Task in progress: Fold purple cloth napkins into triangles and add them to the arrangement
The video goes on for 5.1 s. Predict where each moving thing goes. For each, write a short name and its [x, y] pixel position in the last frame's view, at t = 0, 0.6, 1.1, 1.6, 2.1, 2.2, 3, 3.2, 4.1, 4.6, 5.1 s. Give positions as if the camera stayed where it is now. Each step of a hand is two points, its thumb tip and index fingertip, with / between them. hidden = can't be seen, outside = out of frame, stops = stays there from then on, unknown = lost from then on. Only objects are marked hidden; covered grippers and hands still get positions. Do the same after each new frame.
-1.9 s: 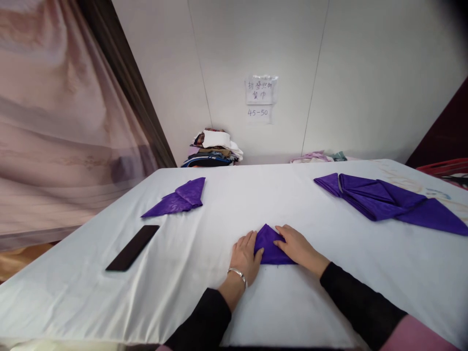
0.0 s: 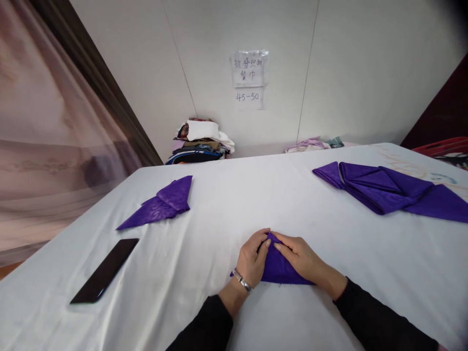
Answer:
small folded purple napkin: [280, 263] [280, 267] [284, 268] [287, 265] [274, 236] [273, 263] stops
left hand: [268, 242]/[273, 239] [271, 242]/[275, 252] [272, 245]/[273, 236] [268, 254]/[268, 235] [249, 243]/[256, 240] [248, 261]/[259, 258] [233, 276]/[238, 268] [240, 283]/[244, 277] [235, 273]/[240, 274] [237, 255]/[237, 259] [234, 259]/[234, 264]
right hand: [276, 244]/[266, 230] [276, 246]/[266, 231] [277, 242]/[268, 232] [280, 241]/[273, 231] [290, 254]/[273, 246] [291, 282]/[273, 277] [275, 298]/[270, 279] [274, 291]/[270, 280] [269, 286]/[260, 285] [260, 290]/[260, 281] [254, 277]/[259, 283]

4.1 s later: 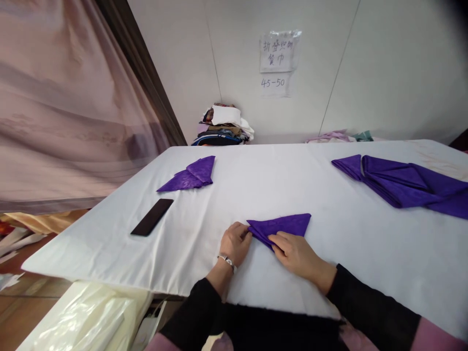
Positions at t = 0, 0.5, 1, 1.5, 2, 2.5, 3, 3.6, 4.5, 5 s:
left hand: [249, 233]/[253, 234] [252, 219]/[250, 223] [248, 222]/[248, 227] [247, 224]/[246, 228] [248, 225]/[247, 223] [253, 227]/[253, 224] [250, 227]/[251, 228] [258, 248]/[269, 235] [256, 234]/[270, 227] [262, 224]/[262, 213]
right hand: [276, 245]/[268, 244] [269, 245]/[269, 241] [264, 236]/[268, 242] [268, 229]/[269, 233] [265, 232]/[261, 230] [260, 235]/[256, 232] [266, 242]/[260, 239] [272, 246]/[266, 243] [303, 227]/[291, 224] [304, 216]/[298, 213]

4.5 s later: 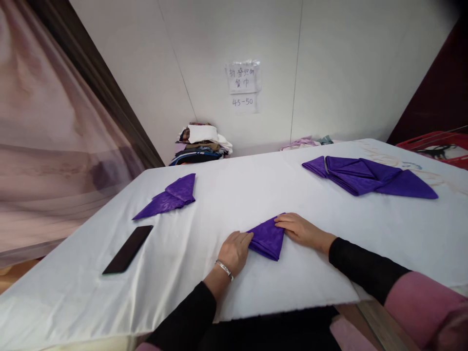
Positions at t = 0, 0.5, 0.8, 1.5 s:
small folded purple napkin: [268, 237] [263, 229] [264, 228] hidden
left hand: [244, 244]/[256, 235] [248, 232]/[247, 222] [248, 233]/[246, 223] [234, 232]/[234, 229]
right hand: [285, 228]/[274, 227] [285, 218]/[280, 216] [282, 223]/[276, 220] unknown

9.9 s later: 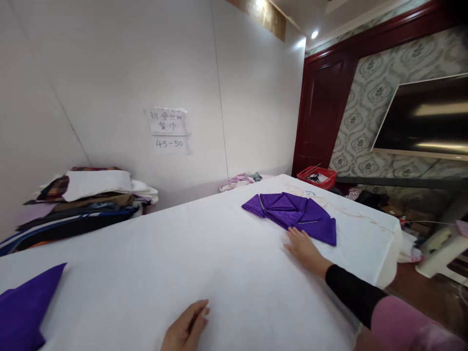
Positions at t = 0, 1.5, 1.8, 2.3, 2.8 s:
purple triangular cloth napkin: [26, 307] [26, 307] [11, 338] [22, 332] [63, 327]
left hand: [206, 311]/[208, 304] outside outside outside [81, 346]/[88, 339]
right hand: [287, 246]/[286, 233] outside outside outside [193, 342]/[182, 325]

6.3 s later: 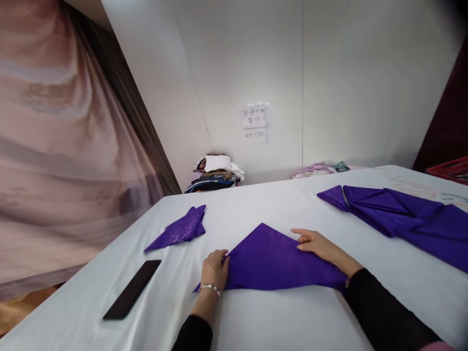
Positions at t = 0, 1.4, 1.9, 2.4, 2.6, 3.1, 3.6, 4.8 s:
purple triangular cloth napkin: [267, 261] [271, 254] [262, 247] [255, 242] [250, 249] [253, 255] [261, 254] [266, 257]
right hand: [299, 249]/[290, 233] [276, 265]/[276, 261] [275, 257]/[272, 256] [277, 273]/[270, 253] [281, 268]/[275, 253] [298, 248]/[296, 240] [310, 241]/[310, 242] [228, 279]/[223, 279]

